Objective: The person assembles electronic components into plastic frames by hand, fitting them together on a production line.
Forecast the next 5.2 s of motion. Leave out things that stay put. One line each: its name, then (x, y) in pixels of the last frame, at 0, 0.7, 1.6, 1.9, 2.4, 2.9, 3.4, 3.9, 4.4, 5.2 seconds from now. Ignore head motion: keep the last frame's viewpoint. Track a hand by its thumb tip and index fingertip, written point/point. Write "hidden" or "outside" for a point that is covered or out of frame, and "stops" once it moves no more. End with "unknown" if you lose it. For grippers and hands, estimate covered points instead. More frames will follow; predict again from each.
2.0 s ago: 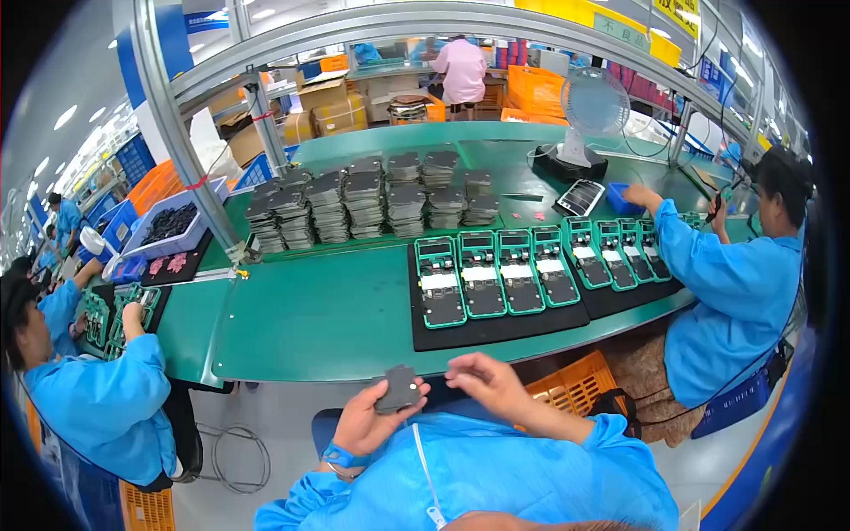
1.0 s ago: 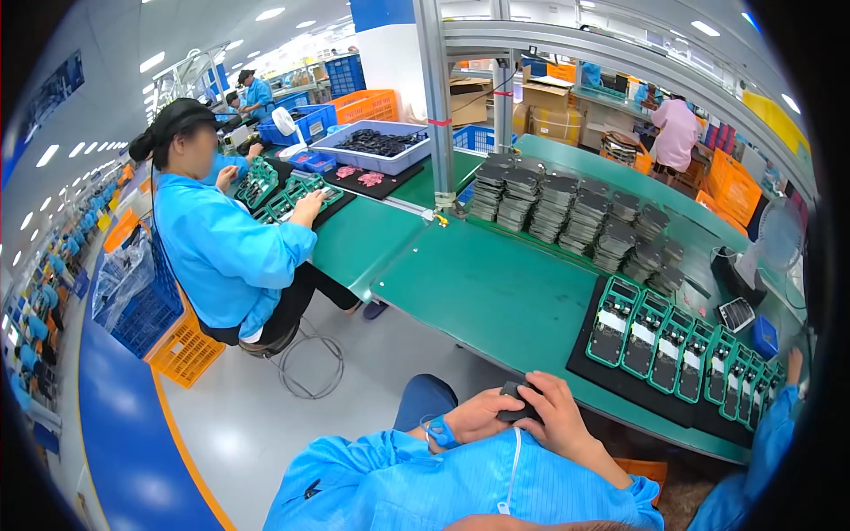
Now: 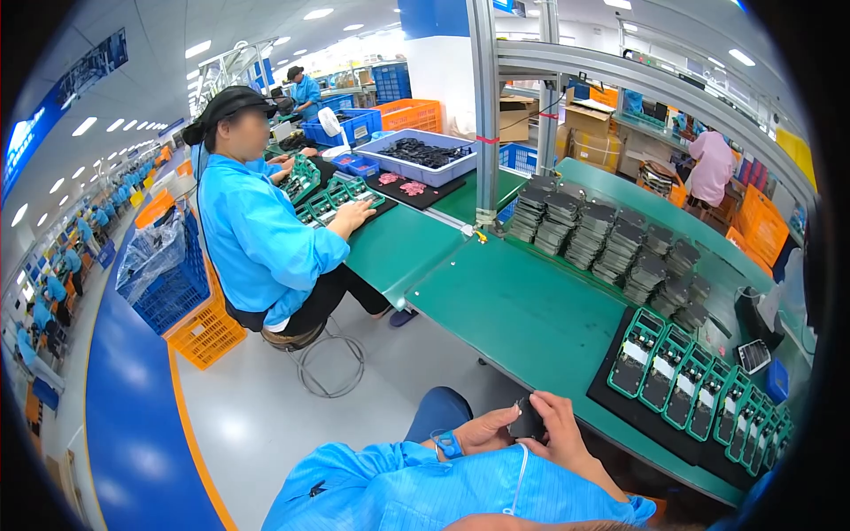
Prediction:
stack of dark gray cover plates: (527, 418) (529, 422) (534, 413) (562, 403) (574, 401) (576, 400) (582, 403) (533, 405) (511, 397) (503, 386)
black tray with four green housings: (339, 206) (339, 206) (339, 206) (339, 206) (435, 266) (484, 295) (516, 314) stops
right hand: (520, 445)/(533, 401) (522, 447)/(536, 406) (523, 434)/(543, 395) (549, 420)/(572, 386) (559, 419)/(584, 387) (557, 417)/(585, 386) (562, 420)/(592, 390) (532, 433)/(541, 398) (558, 380)/(561, 359) (539, 386)/(540, 364)

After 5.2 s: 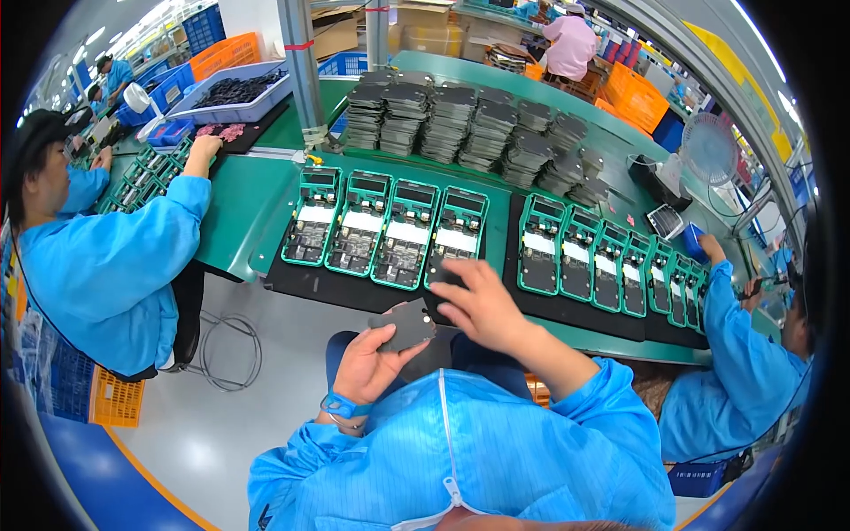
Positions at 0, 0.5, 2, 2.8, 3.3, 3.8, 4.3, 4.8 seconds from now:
stack of dark gray cover plates: (404, 325) (373, 320) (371, 319) (368, 332) (343, 332) (338, 335) (342, 330) (312, 317)
left hand: (390, 328)/(407, 308) (358, 319)/(379, 299) (361, 323)/(377, 307) (359, 331)/(375, 318) (329, 327)/(353, 314) (326, 339)/(348, 320) (330, 335)/(345, 319) (297, 313)/(318, 299)
right hand: (445, 313)/(437, 288) (420, 289)/(412, 263) (411, 308)/(401, 280) (388, 356)/(369, 327) (374, 284)/(365, 254) (354, 270)/(349, 248) (350, 288)/(341, 264) (336, 290)/(321, 260)

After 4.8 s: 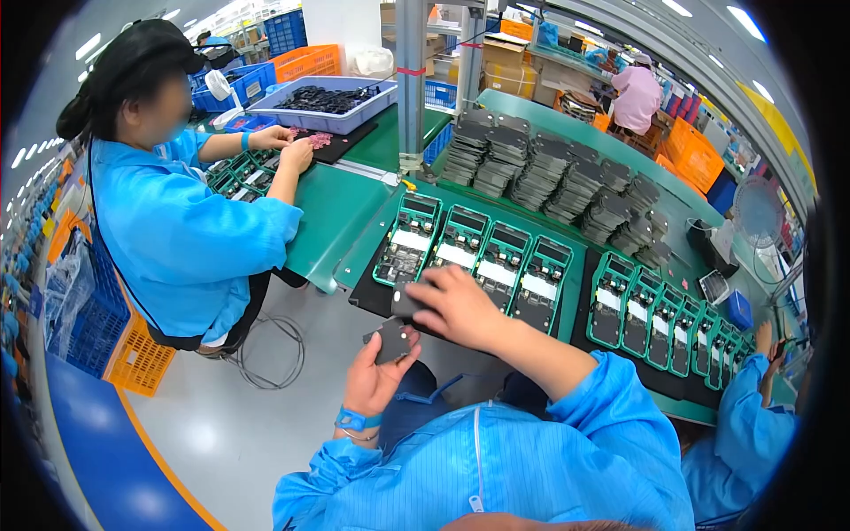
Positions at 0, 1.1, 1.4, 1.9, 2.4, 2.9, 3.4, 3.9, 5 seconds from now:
stack of dark gray cover plates: (389, 341) (391, 339) (397, 335) (406, 319) (416, 321) (414, 320) (396, 325) (396, 311) (386, 301)
black tray with four green housings: (471, 268) (471, 268) (471, 268) (471, 268) (471, 268) (471, 269) (473, 272) (479, 267) (500, 264)
dark gray cover plate: (410, 300) (394, 267) (404, 257) stops
left hand: (376, 335)/(398, 325) (377, 334)/(396, 321) (380, 330)/(401, 319) (395, 314)/(412, 301) (406, 314)/(424, 300) (404, 314)/(423, 300) (379, 317)/(401, 310) (385, 300)/(403, 298) (374, 288)/(387, 289)
right hand: (421, 320)/(412, 288) (392, 288)/(388, 265) (407, 308)/(403, 288) (498, 394)/(483, 398) (540, 347)/(511, 351) (543, 342)/(514, 351) (534, 339)/(511, 362) (526, 332)/(508, 350) (536, 330)/(511, 343)

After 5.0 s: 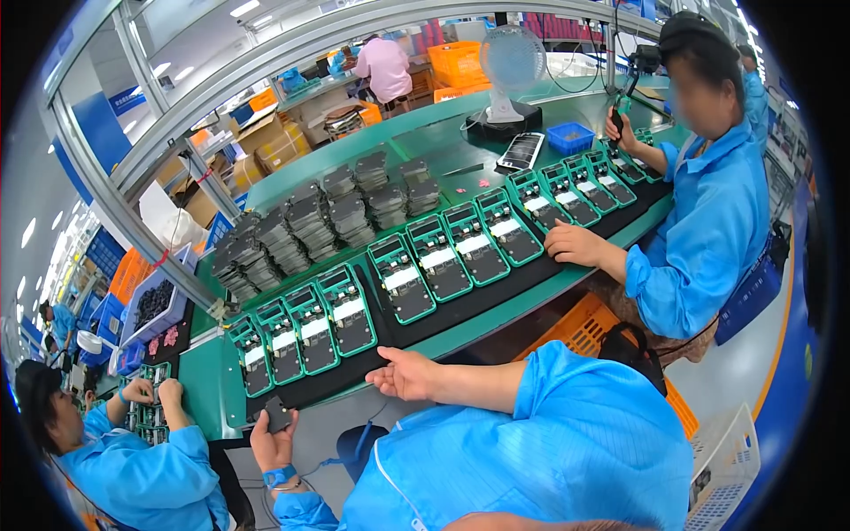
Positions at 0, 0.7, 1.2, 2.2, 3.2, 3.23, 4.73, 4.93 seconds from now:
stack of dark gray cover plates: (276, 414) (274, 415) (267, 412) (290, 401) (270, 423) (270, 423) (279, 420) (278, 421)
left hand: (260, 413)/(271, 406) (258, 413)/(267, 406) (250, 409)/(258, 404) (280, 392)/(303, 390) (264, 422)/(280, 416) (264, 423)/(280, 416) (273, 421)/(290, 413) (273, 423)/(290, 415)
right hand: (377, 348)/(368, 373) (374, 349)/(364, 376) (363, 357)/(357, 378) (449, 346)/(452, 339) (305, 371)/(301, 368) (305, 371)/(301, 369) (306, 379)/(296, 376) (307, 379)/(297, 376)

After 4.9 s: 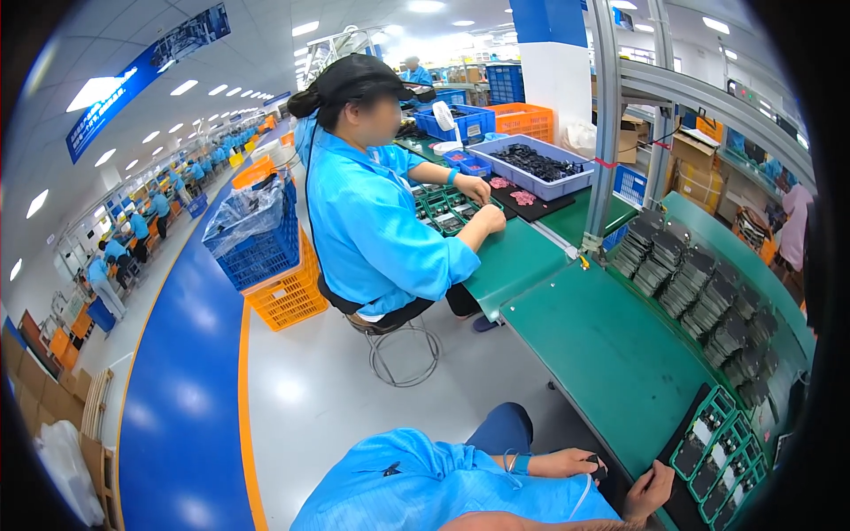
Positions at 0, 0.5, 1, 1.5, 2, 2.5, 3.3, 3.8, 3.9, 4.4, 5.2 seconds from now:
stack of dark gray cover plates: (598, 466) (595, 468) (592, 464) (588, 464) (589, 467) (569, 463) (553, 460) (539, 431) (531, 411) (523, 420) (528, 414)
left hand: (598, 468)/(607, 473) (595, 467)/(604, 473) (592, 466)/(600, 471) (588, 466)/(596, 471) (591, 470)/(599, 472) (570, 461)/(579, 466) (554, 456)/(561, 458) (542, 426)/(550, 430) (534, 404)/(543, 409) (522, 412)/(531, 420) (528, 407)/(536, 413)
right hand: (655, 472)/(658, 463) (655, 473)/(658, 463) (653, 467)/(657, 460) (653, 468)/(657, 460) (653, 473)/(658, 463) (633, 463)/(642, 453) (654, 429)/(658, 421) (683, 447)/(687, 440) (679, 445)/(684, 438) (628, 424)/(636, 415) (616, 413)/(622, 402)

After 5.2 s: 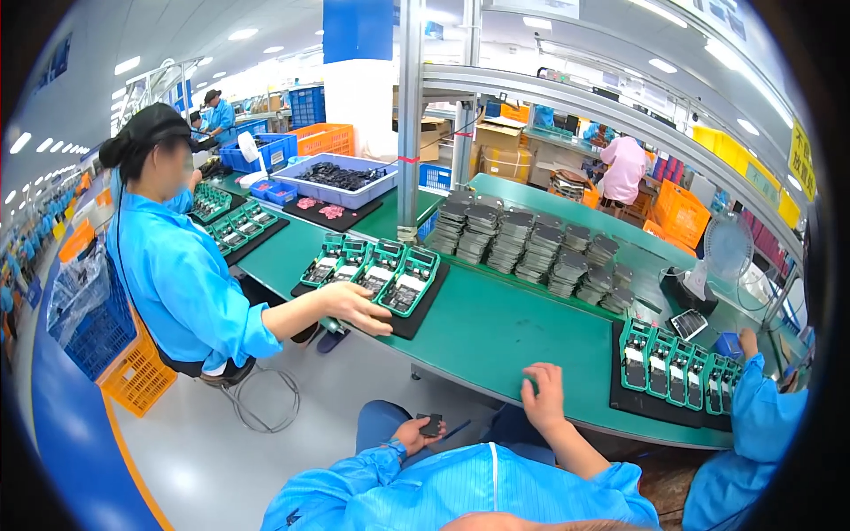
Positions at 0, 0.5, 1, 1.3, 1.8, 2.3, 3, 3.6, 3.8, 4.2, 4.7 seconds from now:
stack of dark gray cover plates: (430, 425) (419, 423) (424, 425) (413, 426) (408, 426) (424, 429) (420, 431) (419, 431) (421, 431) stops
black tray with four green housings: (372, 277) (372, 277) (370, 284) (369, 286) (446, 322) (478, 334) stops
left hand: (427, 419)/(437, 420) (413, 418)/(426, 418) (418, 418)/(430, 417) (408, 420)/(421, 419) (402, 421)/(415, 420) (418, 422)/(429, 421) (416, 424)/(427, 426) (414, 426)/(425, 427) (417, 425)/(427, 426) stops
right hand: (526, 385)/(527, 374) (441, 316)/(438, 320) (431, 305)/(434, 313) (430, 308)/(436, 314) (528, 350)/(535, 360) (563, 382)/(564, 379) (549, 393)/(550, 388) stops

